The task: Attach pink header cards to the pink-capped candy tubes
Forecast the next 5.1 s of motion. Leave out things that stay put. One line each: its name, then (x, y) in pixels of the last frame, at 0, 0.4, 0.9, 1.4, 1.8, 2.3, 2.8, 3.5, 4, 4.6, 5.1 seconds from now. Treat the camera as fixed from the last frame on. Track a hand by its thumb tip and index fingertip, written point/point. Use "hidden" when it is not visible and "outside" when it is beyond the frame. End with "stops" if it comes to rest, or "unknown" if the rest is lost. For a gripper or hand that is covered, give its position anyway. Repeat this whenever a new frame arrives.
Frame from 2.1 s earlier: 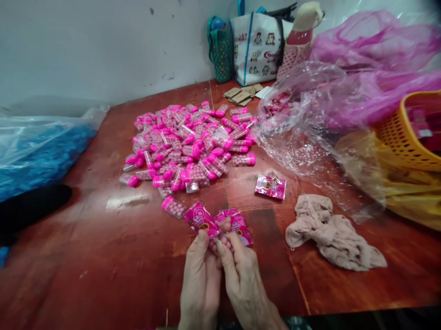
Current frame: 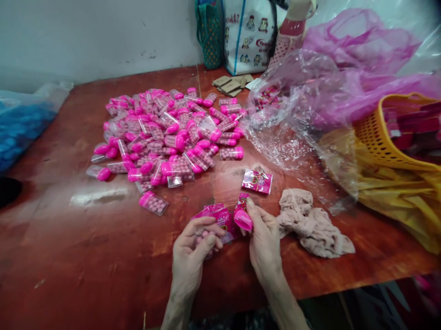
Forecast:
pink-capped clear candy tube: (241, 221) (240, 221) (228, 228) (223, 231) (225, 230) (216, 232) (216, 238) (210, 228) (221, 224) (230, 224) (207, 240)
pink printed header sleeve: (243, 206) (241, 205) (236, 207) (230, 210) (230, 210) (223, 211) (221, 212) (203, 210) (188, 209) (183, 205) (175, 210)
left hand: (218, 233)/(215, 223) (216, 233)/(214, 225) (228, 226)/(226, 218) (217, 220)/(218, 215) (220, 225)/(223, 216) (214, 220)/(214, 216) (217, 220)/(214, 218) (203, 221)/(199, 226) (193, 212)/(189, 218) (201, 223)/(182, 208) (201, 238)/(179, 211)
right hand: (250, 202)/(246, 222) (248, 203)/(244, 222) (240, 210)/(241, 230) (231, 214)/(228, 227) (235, 216)/(237, 235) (222, 222)/(221, 224) (231, 211)/(227, 220) (213, 226)/(212, 229) (222, 228)/(227, 240) (230, 227)/(231, 211) (208, 240)/(212, 228)

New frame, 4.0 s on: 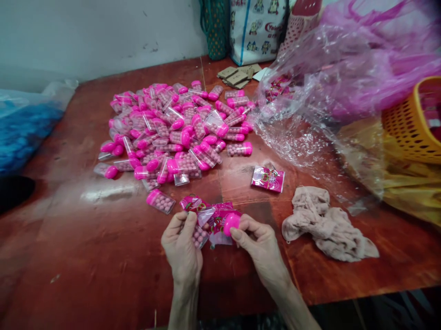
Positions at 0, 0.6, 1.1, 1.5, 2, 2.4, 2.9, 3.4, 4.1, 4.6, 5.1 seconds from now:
pink-capped clear candy tube: (231, 225) (241, 226) (213, 248) (206, 254) (211, 242) (217, 239) (231, 231) (229, 232) (218, 231) (225, 232) (222, 236)
pink printed header sleeve: (196, 209) (192, 203) (187, 204) (205, 202) (201, 198) (204, 196) (228, 197) stops
left hand: (201, 212)/(197, 218) (209, 223)/(189, 207) (209, 238)/(186, 210) (199, 225)/(203, 210) (199, 217)/(199, 207) (205, 214)/(201, 205) (226, 224)/(235, 225) (228, 229)/(236, 223) (219, 223)/(224, 228) (226, 228)/(227, 207) (224, 229)/(224, 214)
right hand: (232, 229)/(237, 241) (240, 228)/(240, 210) (218, 242)/(222, 229) (210, 239)/(213, 229) (215, 236)/(218, 226) (221, 232)/(225, 223) (234, 220)/(238, 213) (241, 223)/(237, 217) (222, 237)/(225, 214) (223, 249)/(231, 208) (221, 244)/(222, 221)

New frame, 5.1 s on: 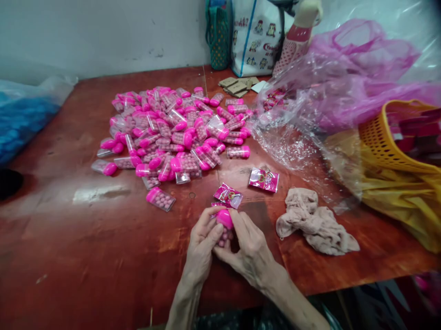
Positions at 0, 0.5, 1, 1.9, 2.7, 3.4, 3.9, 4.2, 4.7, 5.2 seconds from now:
pink-capped clear candy tube: (224, 228) (248, 228) (263, 223) (268, 228) (268, 228) (268, 228) (268, 228) (268, 228) (268, 228) (252, 224)
pink printed header sleeve: (227, 195) (227, 195) (235, 199) (236, 206) (227, 224) (226, 227) (215, 229) (215, 227) (208, 229) (203, 227)
left hand: (224, 224)/(224, 210) (235, 233)/(235, 212) (228, 195)/(224, 200) (234, 203)/(233, 200) (216, 220)/(213, 217) (220, 225)/(219, 218) (202, 225)/(198, 223) (202, 224)/(199, 224) (201, 219)/(202, 210) (196, 217)/(197, 214)
right hand: (221, 238)/(223, 216) (250, 243)/(245, 230) (266, 224)/(264, 221) (248, 213)/(247, 219) (247, 225)/(244, 209) (247, 228)/(231, 216) (234, 230)/(233, 233) (233, 230)/(236, 227) (217, 242)/(224, 254) (254, 231)/(257, 218)

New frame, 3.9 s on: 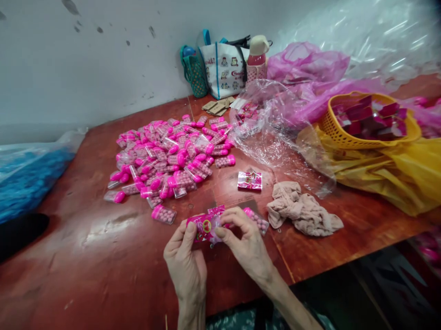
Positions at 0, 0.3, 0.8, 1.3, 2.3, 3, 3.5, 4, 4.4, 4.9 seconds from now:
pink-capped clear candy tube: (256, 221) (256, 221) (256, 221) (245, 221) (237, 232) (235, 233) (235, 232) (236, 231) (236, 232) (238, 236)
pink printed header sleeve: (206, 226) (207, 226) (202, 229) (199, 229) (211, 226) (209, 217) (209, 215) (215, 211) (220, 211) (223, 217)
left hand: (195, 225)/(192, 224) (195, 224)/(194, 225) (194, 221)/(196, 214) (191, 220)/(192, 218) (208, 219)/(207, 217) (217, 219)/(221, 216) (219, 218)/(227, 215) (221, 218)/(232, 214) (219, 217)/(235, 214) (227, 221)/(243, 219)
right hand: (221, 224)/(221, 227) (221, 224)/(223, 222) (209, 237)/(216, 246) (247, 227)/(248, 216) (230, 237)/(233, 230) (230, 239)/(232, 226) (231, 237)/(232, 225) (228, 236)/(229, 228) (226, 236)/(224, 233) (228, 241)/(223, 234)

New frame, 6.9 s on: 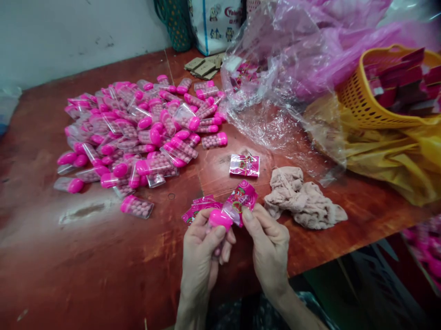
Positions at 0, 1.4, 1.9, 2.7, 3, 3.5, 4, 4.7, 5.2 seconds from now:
pink-capped clear candy tube: (220, 226) (224, 236) (225, 256) (214, 264) (213, 250) (210, 258) (220, 252) (217, 251) (210, 247)
pink printed header sleeve: (240, 201) (245, 211) (248, 223) (223, 221) (208, 216) (193, 222) (202, 220) (201, 224) (192, 230)
left hand: (226, 223)/(221, 218) (242, 240)/(226, 207) (244, 257)/(226, 213) (210, 248)/(212, 228) (199, 243)/(200, 232) (202, 248)/(209, 235) (213, 238)/(224, 227) (206, 236)/(218, 227) (186, 226)/(193, 222)
right hand: (246, 211)/(242, 232) (229, 230)/(225, 230) (229, 247)/(226, 246) (222, 256)/(213, 244) (218, 255)/(219, 241) (206, 276)/(205, 251) (213, 260)/(211, 249) (213, 261)/(214, 239) (211, 263)/(211, 260)

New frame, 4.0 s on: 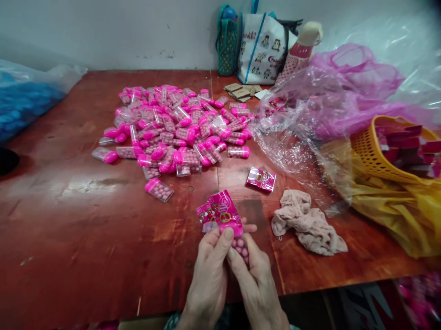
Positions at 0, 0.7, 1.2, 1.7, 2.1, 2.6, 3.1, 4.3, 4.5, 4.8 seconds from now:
pink-capped clear candy tube: (237, 242) (232, 242) (223, 239) (213, 257) (220, 263) (251, 206) (254, 203) stops
pink printed header sleeve: (224, 212) (221, 216) (213, 219) (211, 219) (226, 230) (206, 219) (222, 225) (210, 239) (214, 239) (214, 240)
left hand: (234, 227)/(243, 222) (227, 225)/(236, 221) (208, 213)/(214, 212) (208, 210)/(216, 211) (225, 223)/(236, 223) (200, 215)/(207, 211) (207, 220)/(220, 218) (212, 235)/(209, 225) (216, 236)/(213, 225) (215, 237)/(212, 226)
right hand: (229, 248)/(224, 240) (227, 250)/(227, 234) (222, 253)/(220, 252) (213, 268)/(213, 274) (217, 276)/(217, 283) (253, 229)/(256, 212) (244, 237)/(235, 225) (262, 228)/(255, 223) (227, 248)/(230, 242) (226, 247)/(226, 252)

